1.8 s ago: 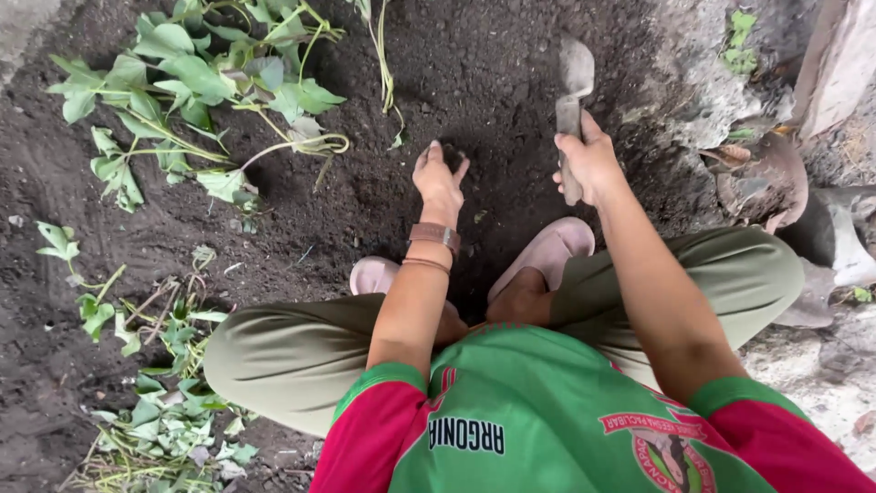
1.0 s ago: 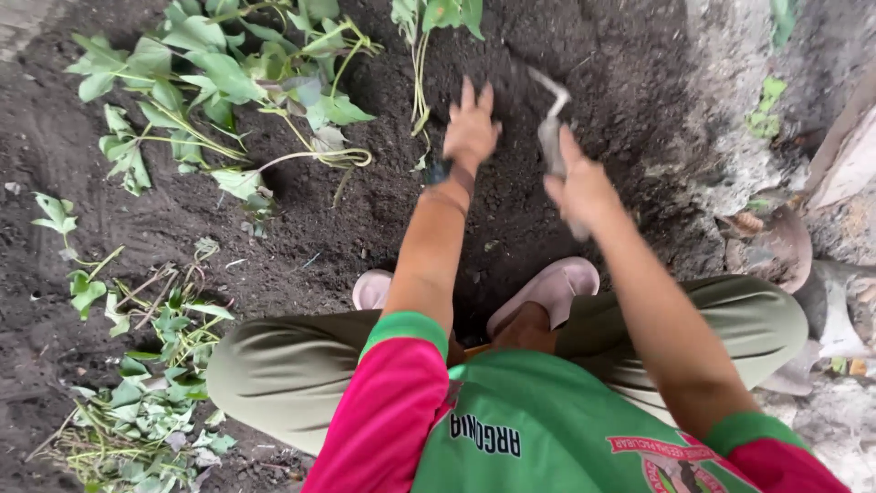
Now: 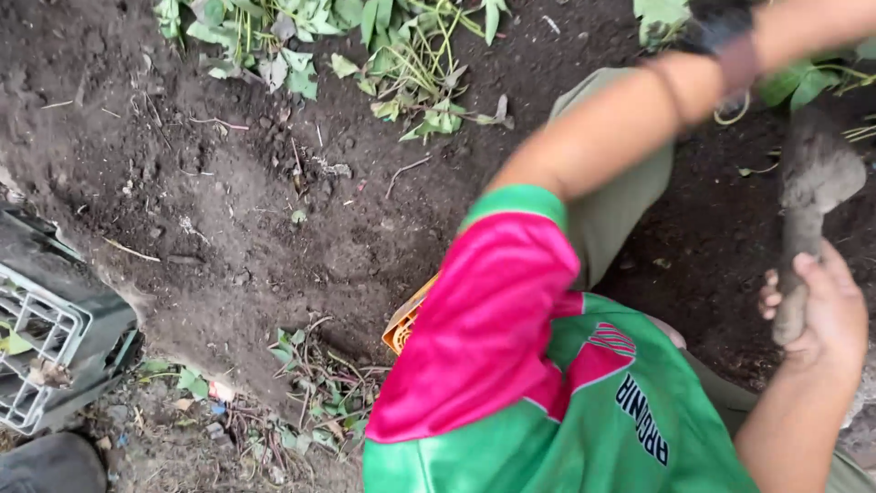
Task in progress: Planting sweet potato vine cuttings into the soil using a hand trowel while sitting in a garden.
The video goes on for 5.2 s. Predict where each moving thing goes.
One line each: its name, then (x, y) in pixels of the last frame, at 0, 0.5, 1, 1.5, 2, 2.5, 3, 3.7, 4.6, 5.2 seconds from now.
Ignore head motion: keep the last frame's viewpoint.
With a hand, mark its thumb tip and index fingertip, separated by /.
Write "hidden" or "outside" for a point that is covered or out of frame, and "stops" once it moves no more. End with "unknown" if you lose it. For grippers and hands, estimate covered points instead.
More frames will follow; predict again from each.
hand trowel with wooden handle: (805, 212) (731, 213) (726, 193) (749, 196) outside outside outside outside outside outside
bunch of long sweet potato vine cuttings: (418, 75) (422, 68) (420, 40) outside outside outside outside outside outside outside
left hand: (803, 41)/(808, 36) (436, 82)/(418, 69) (406, 48)/(410, 37) outside outside outside outside outside outside outside
right hand: (796, 259)/(810, 237) (735, 249)/(739, 229) (725, 243)/(753, 203) (711, 269)/(755, 212) (815, 309)/(822, 292) outside outside outside (875, 390)/(863, 387) (822, 350)/(830, 346)

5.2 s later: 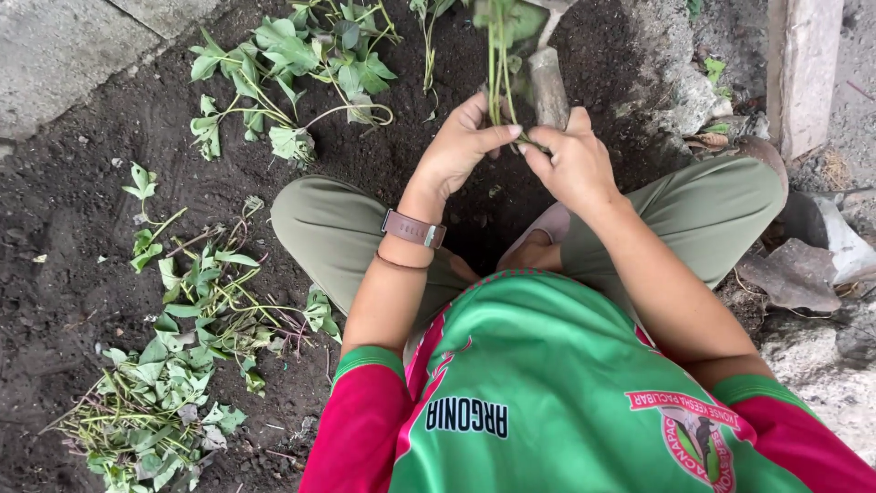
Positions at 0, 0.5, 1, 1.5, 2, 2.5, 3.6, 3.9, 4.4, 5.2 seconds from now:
hand trowel with wooden handle: (545, 62) (552, 44) (544, 77) (525, 108) (550, 52) (514, 43) (508, 13) (518, 44) (528, 22) (524, 34)
bunch of long sweet potato vine cuttings: (501, 62) (506, 57) (513, 82) (502, 119) (423, 6) (435, 5) (447, 7) (462, 24) (465, 33) (472, 34)
left hand: (520, 129)/(510, 117) (485, 114)/(465, 111) (540, 127)/(536, 125) (533, 142)/(526, 136) (458, 36)/(455, 34) (456, 24)/(455, 24) (471, 33)/(469, 41) (475, 53)/(468, 55) (476, 64)/(471, 66) (495, 64)/(484, 64)
right hand: (526, 152)/(528, 141) (532, 132)/(537, 121) (536, 162)/(540, 153) (535, 179)/(531, 173) (562, 86)/(560, 62) (536, 79)/(520, 55) (531, 26)/(516, 31) (536, 74)/(524, 55) (538, 50)/(536, 36) (525, 59)/(533, 49)

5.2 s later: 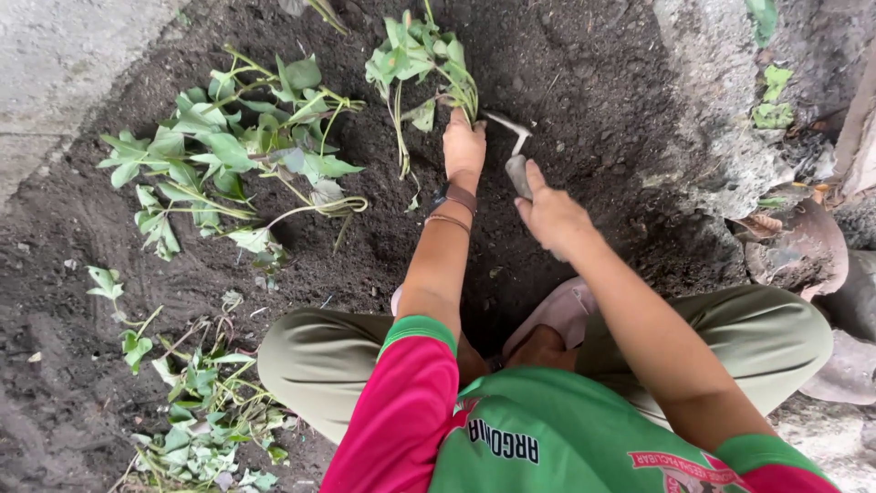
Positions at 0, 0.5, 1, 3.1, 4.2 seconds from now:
hand trowel with wooden handle: (517, 156) (516, 151) (508, 149) (436, 289) (431, 317)
bunch of long sweet potato vine cuttings: (449, 75) (444, 75) (451, 73) (338, 312) (338, 312)
left hand: (482, 123)/(468, 119) (482, 142)/(448, 116) (461, 129)/(462, 126) (211, 391)/(226, 392) outside
right hand: (519, 203)/(529, 167) (523, 194)/(533, 157) (507, 195)/(520, 154) (461, 315)/(457, 286) (460, 346)/(452, 310)

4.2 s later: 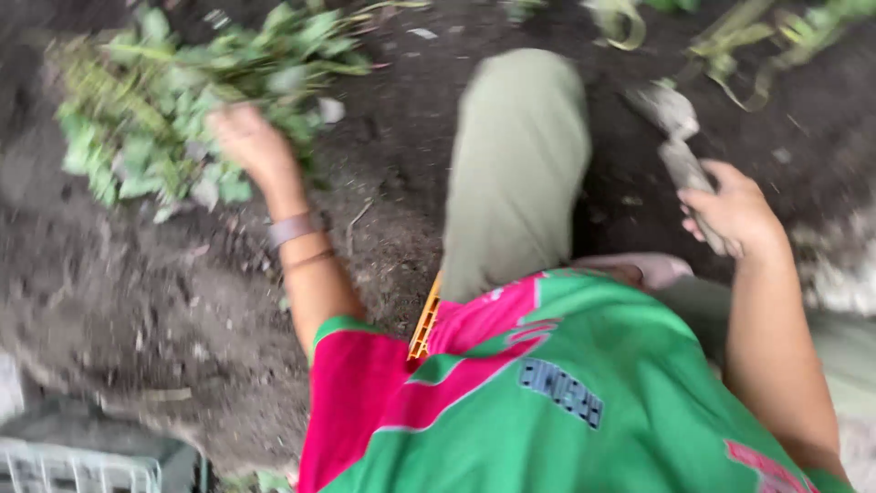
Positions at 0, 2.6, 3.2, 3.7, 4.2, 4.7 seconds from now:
hand trowel with wooden handle: (677, 153) (847, 277) (787, 233) (754, 219) (742, 230) (719, 228)
short leafy cutting with thick green stem: hidden (767, 206) (629, 191) (634, 188) (635, 189) (781, 134)
thin vine cuttings with one broad leaf: hidden (761, 127) (635, 134) (635, 134) (617, 125) (616, 137)
left hand: (239, 110)/(235, 106) (874, 121)/(873, 109) (619, 156)/(603, 160) (609, 201)/(572, 195) (618, 190)/(611, 189) (729, 113)/(728, 128)
right hand: (684, 194)/(694, 166) (821, 322)/(837, 294) (775, 283)/(784, 262) (745, 269)/(756, 246) (727, 279)/(735, 254) (700, 276)/(710, 250)

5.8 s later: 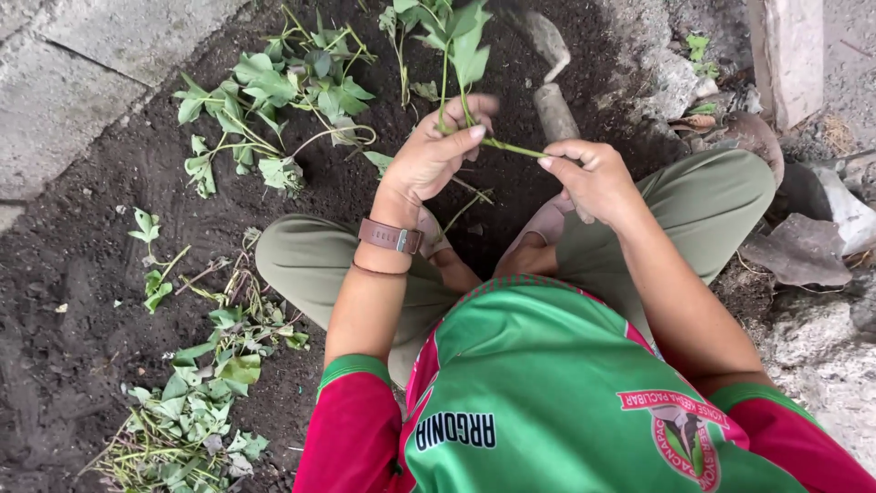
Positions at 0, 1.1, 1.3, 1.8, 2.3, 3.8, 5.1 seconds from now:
hand trowel with wooden handle: (550, 93) outside outside outside outside (537, 1) (558, 30)
short leafy cutting with thick green stem: (463, 79) outside outside outside outside outside outside
left hand: (486, 133)/(491, 104) (478, 3)/(478, 6) (479, 5)/(482, 7) (494, 9)/(495, 13) (495, 5)/(494, 10) (519, 46)/(506, 29) (490, 121)/(496, 92)
right hand: (543, 161)/(540, 159) (544, 42)/(532, 13) (557, 31)/(535, 4) (543, 11)/(538, 3) (549, 21)/(536, 13) (534, 29)/(548, 10) (553, 57)/(573, 33)

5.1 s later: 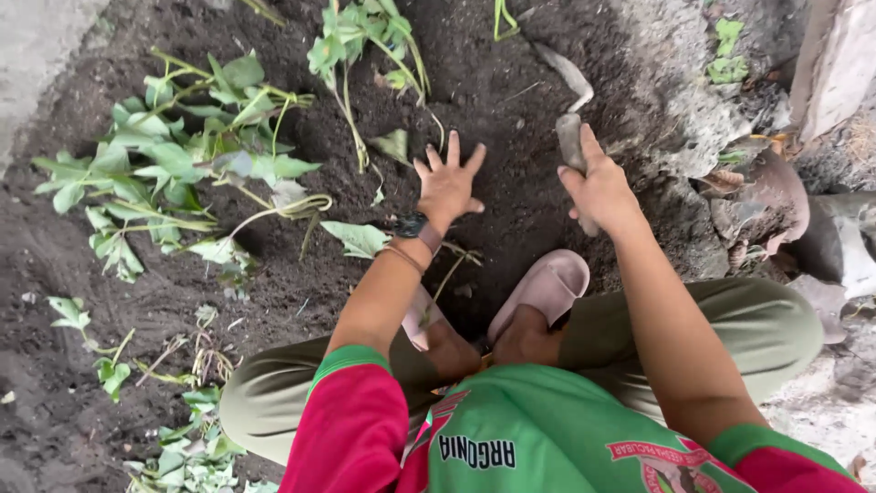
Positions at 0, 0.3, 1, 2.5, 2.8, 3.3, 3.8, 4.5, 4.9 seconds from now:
hand trowel with wooden handle: (571, 116) (586, 164) (518, 300) (515, 320) (494, 355) (499, 344) (502, 407) (504, 237) (499, 253)
thin vine cuttings with one broad leaf: (441, 249) (441, 249) (441, 249) (355, 285) (331, 334) (310, 388) (322, 432) (426, 344) (422, 336)
left hand: (475, 189)/(479, 144) (443, 172)/(452, 162) unknown
right hand: (564, 164)/(590, 116) (575, 203)/(602, 159) (518, 311)/(522, 300) (543, 368)/(535, 314) (531, 388)/(502, 350) (516, 375)/(514, 335) (504, 419)/(510, 413) (490, 247)/(500, 241) (484, 289)/(498, 256)

